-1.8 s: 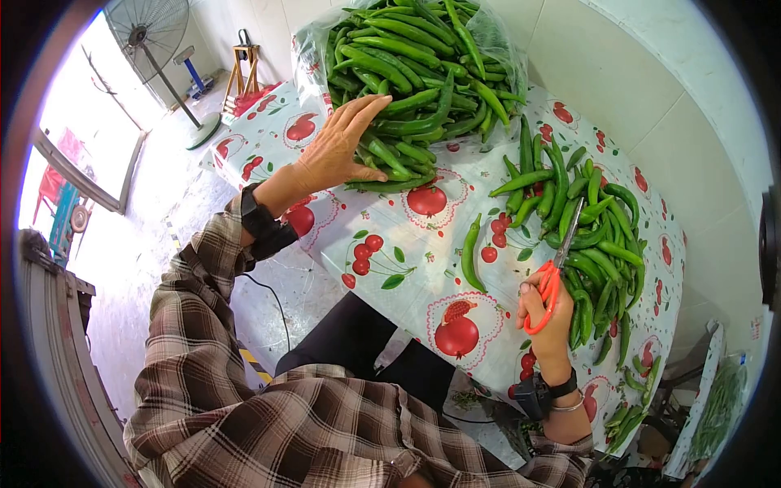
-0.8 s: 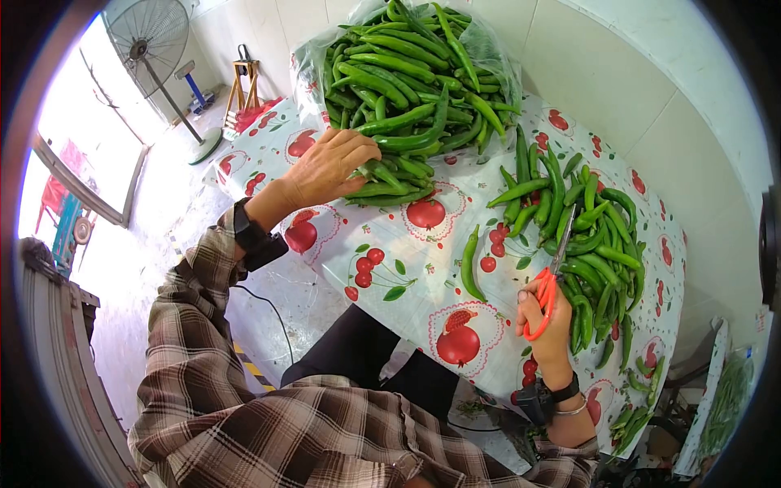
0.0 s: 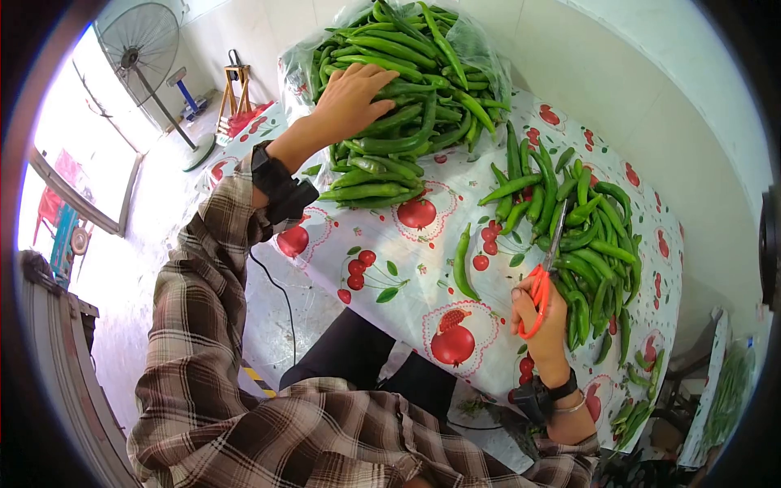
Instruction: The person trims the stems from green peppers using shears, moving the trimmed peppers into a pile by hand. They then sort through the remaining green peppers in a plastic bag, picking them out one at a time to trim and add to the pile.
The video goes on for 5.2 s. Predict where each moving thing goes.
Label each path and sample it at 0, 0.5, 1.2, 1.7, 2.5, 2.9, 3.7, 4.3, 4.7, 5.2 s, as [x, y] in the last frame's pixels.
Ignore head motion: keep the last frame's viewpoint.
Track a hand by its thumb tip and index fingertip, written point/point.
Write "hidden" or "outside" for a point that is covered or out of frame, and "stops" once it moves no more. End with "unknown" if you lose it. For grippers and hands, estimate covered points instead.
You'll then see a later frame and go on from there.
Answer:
curved light green pepper: [460, 264] [460, 264] [450, 201] [421, 162] [369, 69] hidden hidden hidden hidden hidden
small handful of green peppers: [397, 89] [387, 107] [387, 107] hidden hidden hidden hidden hidden hidden hidden
bunch of long green peppers: [510, 198] [510, 198] [510, 198] [510, 198] [510, 198] [510, 198] [510, 198] [511, 194] [482, 230] [473, 245]
left hand: [388, 104]/[396, 72] [429, 194]/[458, 176] [432, 212]/[452, 201] [402, 157]/[410, 152] [355, 90]/[364, 81] [372, 106]/[382, 84] [519, 225]/[515, 179] [501, 226]/[496, 187] [473, 261]/[468, 219] [462, 222]/[464, 201]

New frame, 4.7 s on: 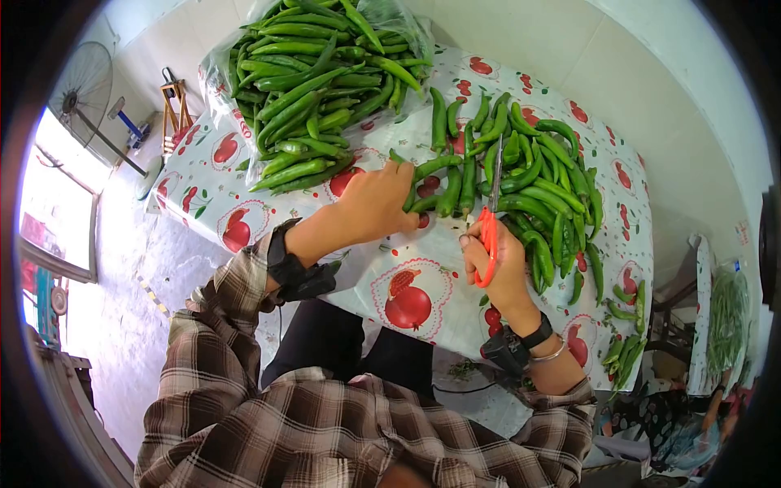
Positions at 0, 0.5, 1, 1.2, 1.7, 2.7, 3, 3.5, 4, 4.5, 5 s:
bunch of long green peppers: [417, 187] [410, 203] [413, 205] [412, 203] [423, 208] [423, 234] [423, 240] [405, 159] [297, 29] [303, 31] hidden
left hand: [413, 219]/[401, 178] [392, 181]/[393, 161] [394, 209]/[406, 182] [386, 203]/[413, 174] [392, 204]/[427, 200] [418, 232]/[431, 225] [411, 249]/[434, 231] [410, 169]/[421, 137] [280, 41]/[278, 23] [283, 60]/[280, 39] [326, 61]/[336, 31]

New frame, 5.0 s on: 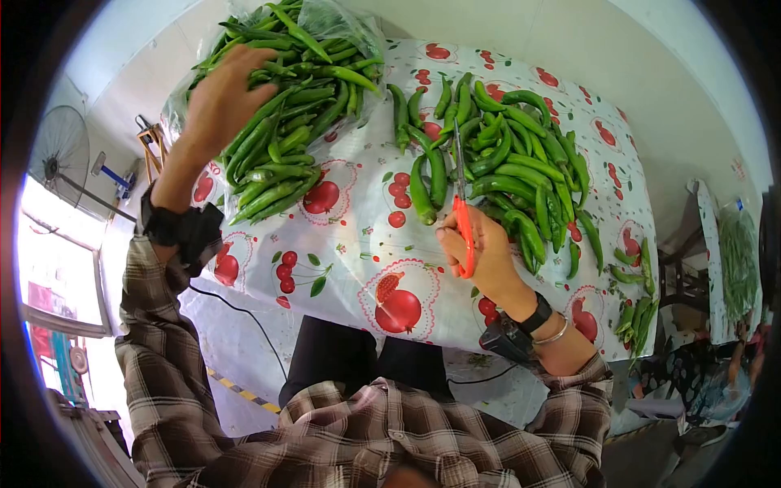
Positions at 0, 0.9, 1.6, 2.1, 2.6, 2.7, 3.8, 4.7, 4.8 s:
orange-handled scissors: [461, 203] [464, 202] [465, 200] [470, 198] [475, 194] [476, 194] [480, 192] [490, 187] [492, 185]
bunch of thick green peppers: [421, 168] [422, 166] [420, 190] [420, 193] [420, 195] [421, 199] [430, 216] [421, 210] [419, 204]
left hand: [268, 86]/[271, 55] [387, 129]/[423, 118] [379, 175]/[409, 146] [377, 179]/[398, 149] [373, 187]/[390, 167] [379, 196]/[399, 176] [405, 216]/[439, 191] [400, 217]/[410, 183] [397, 209]/[404, 173]
right hand: [440, 234]/[444, 233] [441, 235]/[447, 233] [442, 233]/[448, 233] [445, 228]/[451, 230] [449, 225]/[455, 229] [450, 224]/[455, 228] [454, 219]/[459, 221] [462, 212]/[467, 216] [464, 210]/[468, 214]

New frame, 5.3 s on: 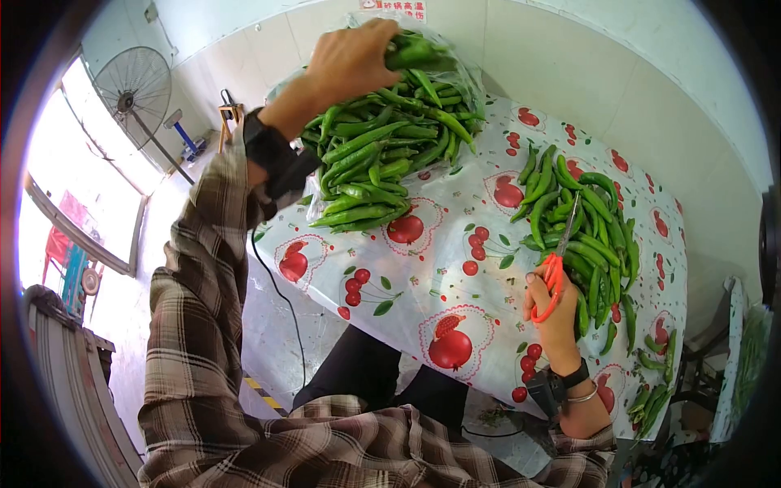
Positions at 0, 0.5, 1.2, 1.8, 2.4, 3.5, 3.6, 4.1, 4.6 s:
orange-handled scissors: [558, 257] [555, 257] [552, 258] [557, 258] [500, 317] [426, 312] stops
bunch of thick green peppers: [412, 54] [365, 60] hidden hidden hidden hidden hidden hidden hidden
loose pile of green peppers: [585, 234] [585, 234] [585, 234] [585, 234] [585, 234] [585, 234] [585, 234] [576, 232] [548, 234]
left hand: [396, 70]/[394, 37] [374, 78]/[351, 59] [441, 193]/[454, 164] [503, 260]/[500, 259] [447, 303]/[457, 297] [431, 293]/[443, 303] stops
right hand: [530, 276]/[533, 281] [530, 276]/[531, 282] [525, 278]/[526, 278] [529, 277]/[530, 280] [476, 328]/[489, 337] [639, 264]/[661, 252] [633, 251]/[655, 244] [615, 234]/[612, 231] [583, 234]/[593, 230]

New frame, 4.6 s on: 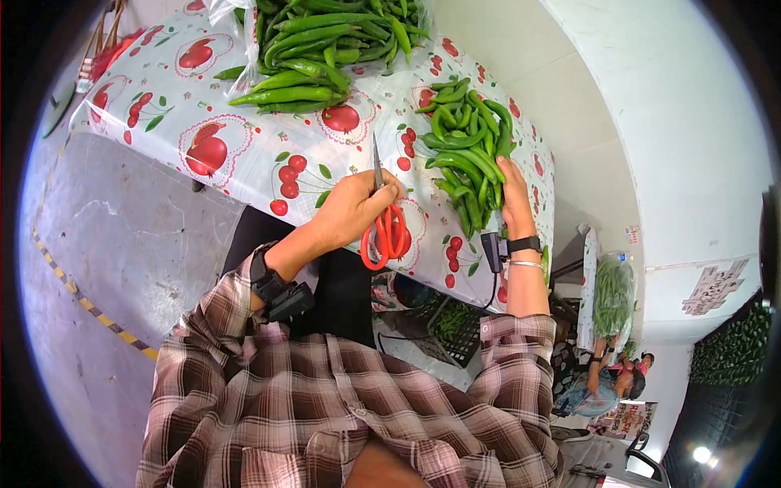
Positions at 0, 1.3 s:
right hand: [499, 157]/[498, 155] [505, 222]/[513, 212]

